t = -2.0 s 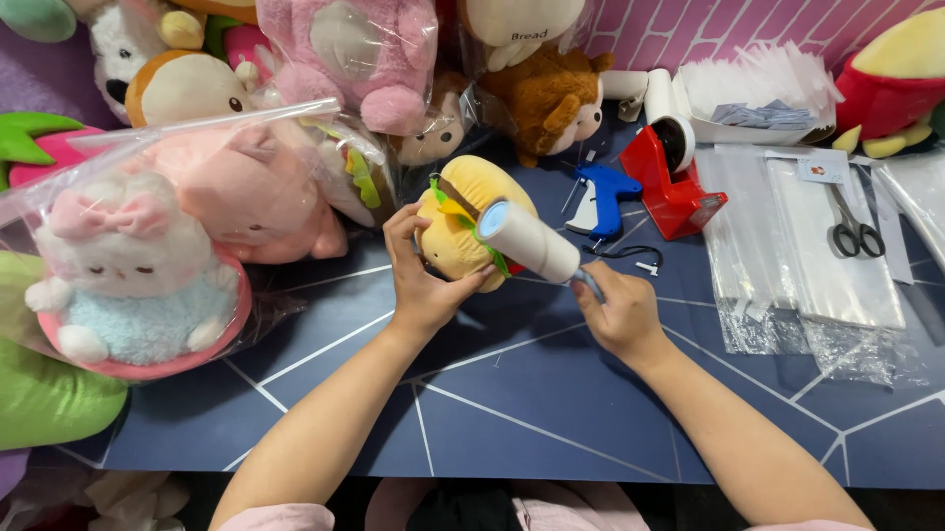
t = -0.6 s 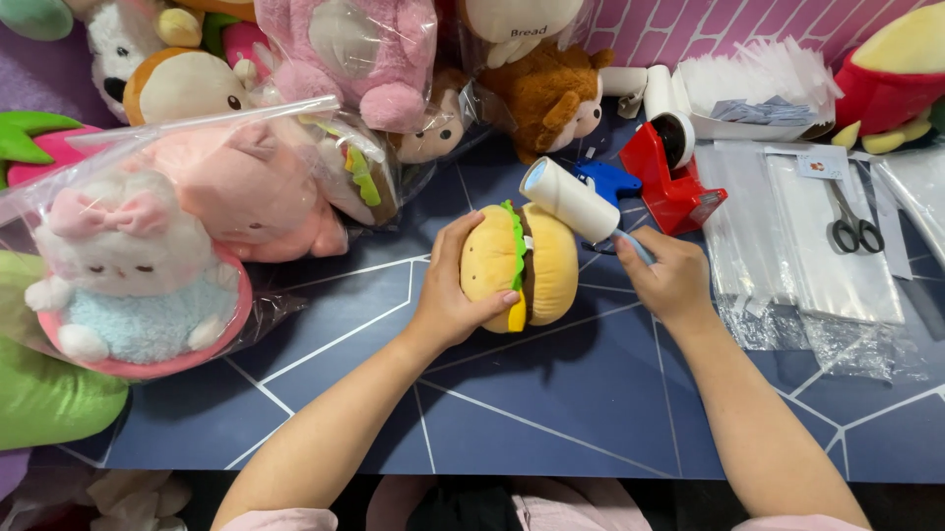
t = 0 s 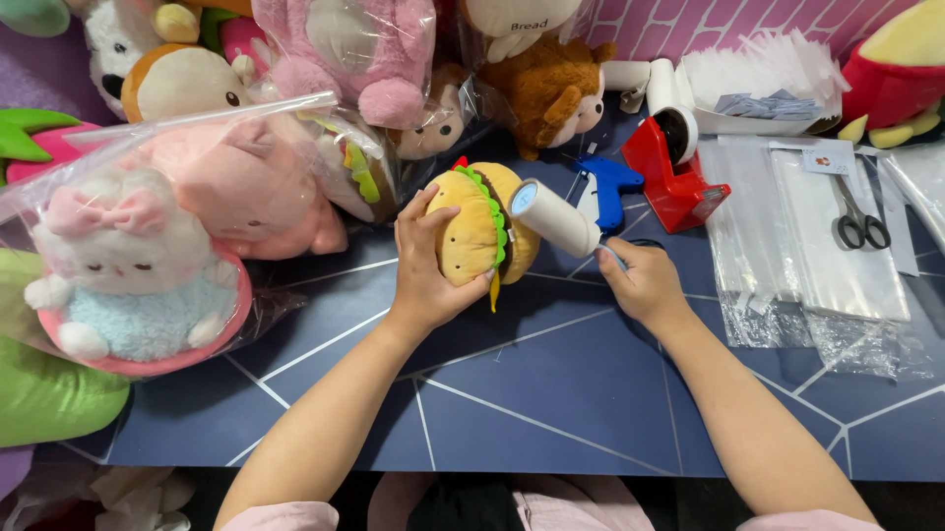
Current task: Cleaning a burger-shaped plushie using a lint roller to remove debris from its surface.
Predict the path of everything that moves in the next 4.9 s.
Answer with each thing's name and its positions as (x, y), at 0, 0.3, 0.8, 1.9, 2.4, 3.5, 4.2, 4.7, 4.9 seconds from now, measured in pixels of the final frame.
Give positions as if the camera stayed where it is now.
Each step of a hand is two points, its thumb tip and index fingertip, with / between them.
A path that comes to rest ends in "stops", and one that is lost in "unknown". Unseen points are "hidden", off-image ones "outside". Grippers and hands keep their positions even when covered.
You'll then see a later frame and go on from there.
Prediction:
burger-shaped plushie: (480, 226) (483, 235) (492, 240) (493, 238) (499, 232) (495, 218) (505, 226) (499, 223) (499, 221)
white lint roller with blue handle: (563, 223) (595, 201) (587, 193) (595, 217) (613, 206) (528, 240) (600, 174) (563, 187) (581, 180)
left hand: (494, 269)/(457, 210) (471, 261)/(452, 232) (488, 264)/(472, 233) (493, 255)/(426, 202) (514, 285)/(454, 209) (508, 281)/(423, 186) (510, 283)/(445, 198) (507, 280)/(456, 190) (511, 283)/(442, 190)
right hand: (598, 250)/(612, 276) (630, 236)/(636, 263) (623, 230)/(636, 265) (627, 241)/(624, 261) (645, 238)/(634, 261) (574, 281)/(570, 264) (633, 229)/(640, 209) (601, 242)/(600, 229) (618, 235)/(617, 219)

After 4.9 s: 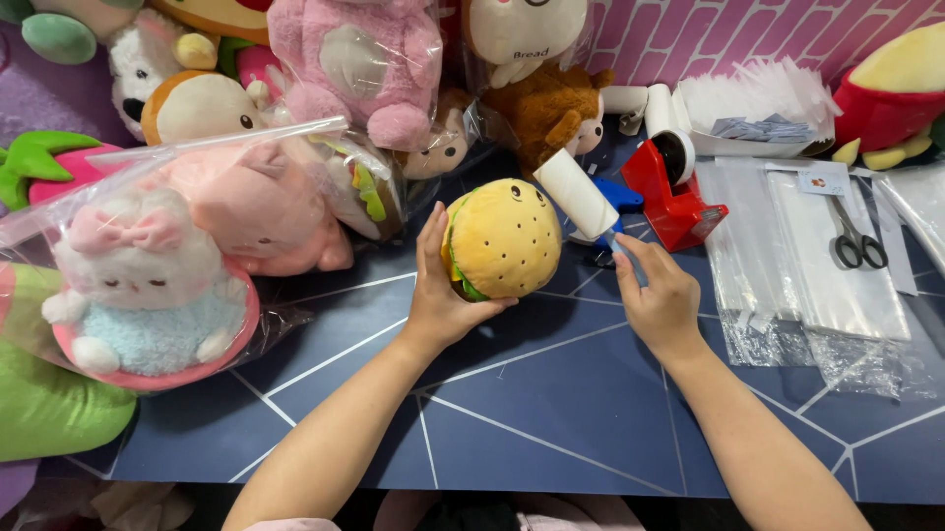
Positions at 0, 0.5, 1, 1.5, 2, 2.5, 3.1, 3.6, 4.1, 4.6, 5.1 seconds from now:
burger-shaped plushie: (502, 240) (494, 239) (502, 251) (488, 234) (486, 230) (497, 230) (496, 234) (497, 236) (493, 234) (490, 241) (484, 246)
white lint roller with blue handle: (582, 201) (558, 219) (550, 253) (582, 235) (541, 234) (528, 252) (526, 261) (561, 207) (522, 265) (564, 224) (568, 224)
left hand: (513, 301)/(446, 210) (506, 295)/(475, 227) (524, 316)/(503, 250) (498, 280)/(455, 229) (482, 265)/(441, 241) (486, 272)/(439, 200) (485, 279)/(449, 225) (485, 281)/(447, 231) (480, 261)/(440, 197) (479, 270)/(443, 198) (431, 258)/(429, 203)
right hand: (618, 255)/(617, 239) (597, 271)/(594, 259) (596, 278)/(592, 263) (620, 275)/(620, 262) (582, 269)/(580, 258) (579, 293)/(574, 274) (574, 293)/(572, 267) (586, 255)/(590, 244) (566, 301)/(566, 281) (591, 277)/(598, 265) (597, 271)/(598, 272)

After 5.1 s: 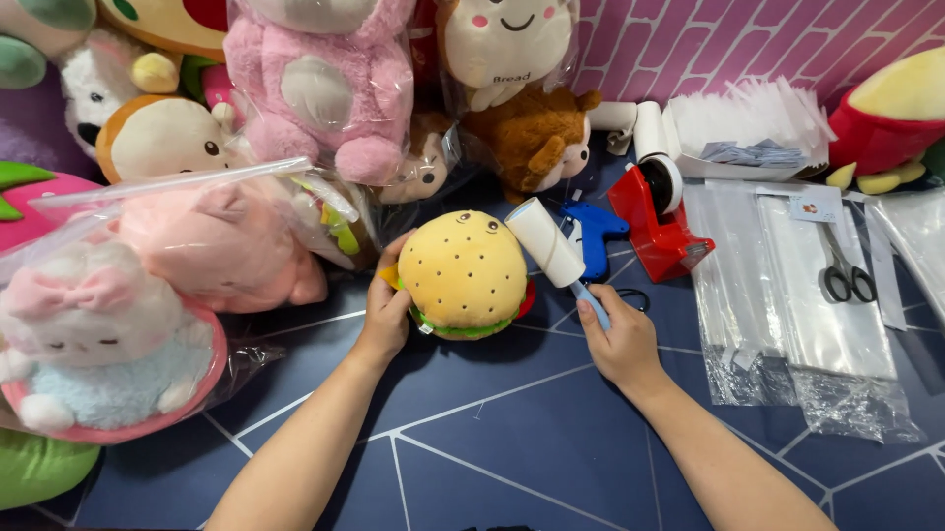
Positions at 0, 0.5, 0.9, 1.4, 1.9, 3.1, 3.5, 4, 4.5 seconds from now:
burger-shaped plushie: (464, 274) (492, 305) (508, 325) (484, 276) stops
white lint roller with blue handle: (551, 251) (548, 254) (552, 250) (545, 256) (510, 322) (541, 287) (568, 257) (566, 252) (570, 245)
left hand: (409, 288)/(406, 231) (451, 342)/(449, 253) (488, 389)/(475, 274) (464, 322)/(441, 249) (461, 324)/(449, 259) (461, 328)/(457, 263) (456, 323)/(444, 256) (456, 319)/(436, 252) (455, 330)/(444, 264)
right hand: (579, 301)/(582, 300) (576, 305)/(574, 301) (575, 301)/(584, 292) (572, 303)/(577, 287) (560, 336)/(549, 317) (571, 317)/(579, 304) (595, 301)/(592, 297) (596, 294)/(596, 306) (605, 291)/(606, 304)

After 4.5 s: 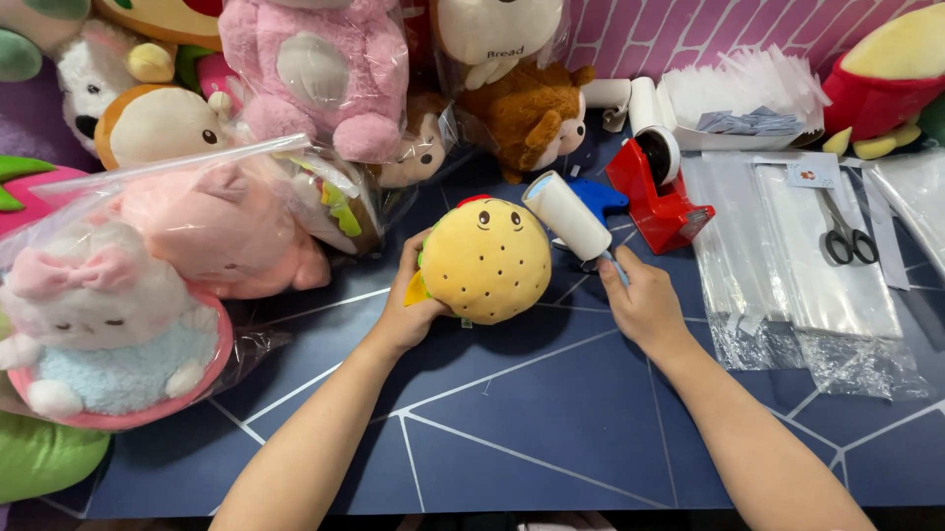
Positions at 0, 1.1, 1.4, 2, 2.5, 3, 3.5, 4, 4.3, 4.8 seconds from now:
burger-shaped plushie: (484, 261) (491, 272) (479, 255) (466, 242) (479, 246) (481, 253) (460, 250) (470, 256) (476, 235) (474, 235)
white lint roller with blue handle: (571, 221) (581, 220) (528, 288) (549, 237) (575, 203) (566, 206) (552, 216) (557, 213) (570, 217) (552, 212)
left hand: (460, 310)/(446, 244) (444, 318)/(446, 253) (447, 310)/(455, 259) (454, 290)/(413, 221) (460, 297)/(431, 215) (463, 302)/(445, 229) (440, 302)/(445, 230) (458, 306)/(455, 243) (468, 286)/(421, 223) (467, 280)/(421, 229)
right hand: (608, 265)/(610, 279) (611, 261)/(606, 273) (564, 311)/(573, 313) (586, 285)/(588, 270) (604, 269)/(605, 249) (607, 269)/(602, 250) (594, 270)/(587, 252) (596, 265)/(589, 247) (605, 276)/(605, 256) (591, 274)/(582, 257)

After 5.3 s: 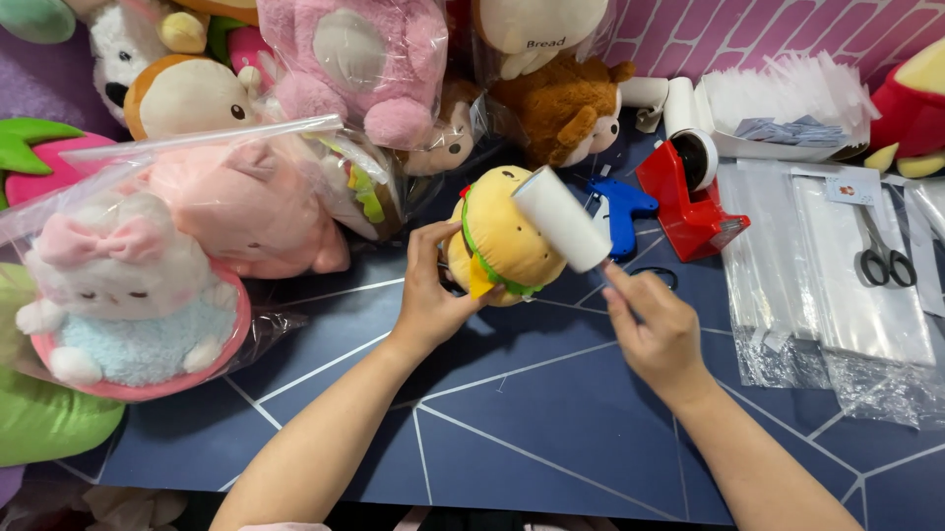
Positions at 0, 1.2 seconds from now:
white lint roller with blue handle: (567, 224) (591, 211)
right hand: (609, 290)/(603, 267) (626, 269)/(626, 246)

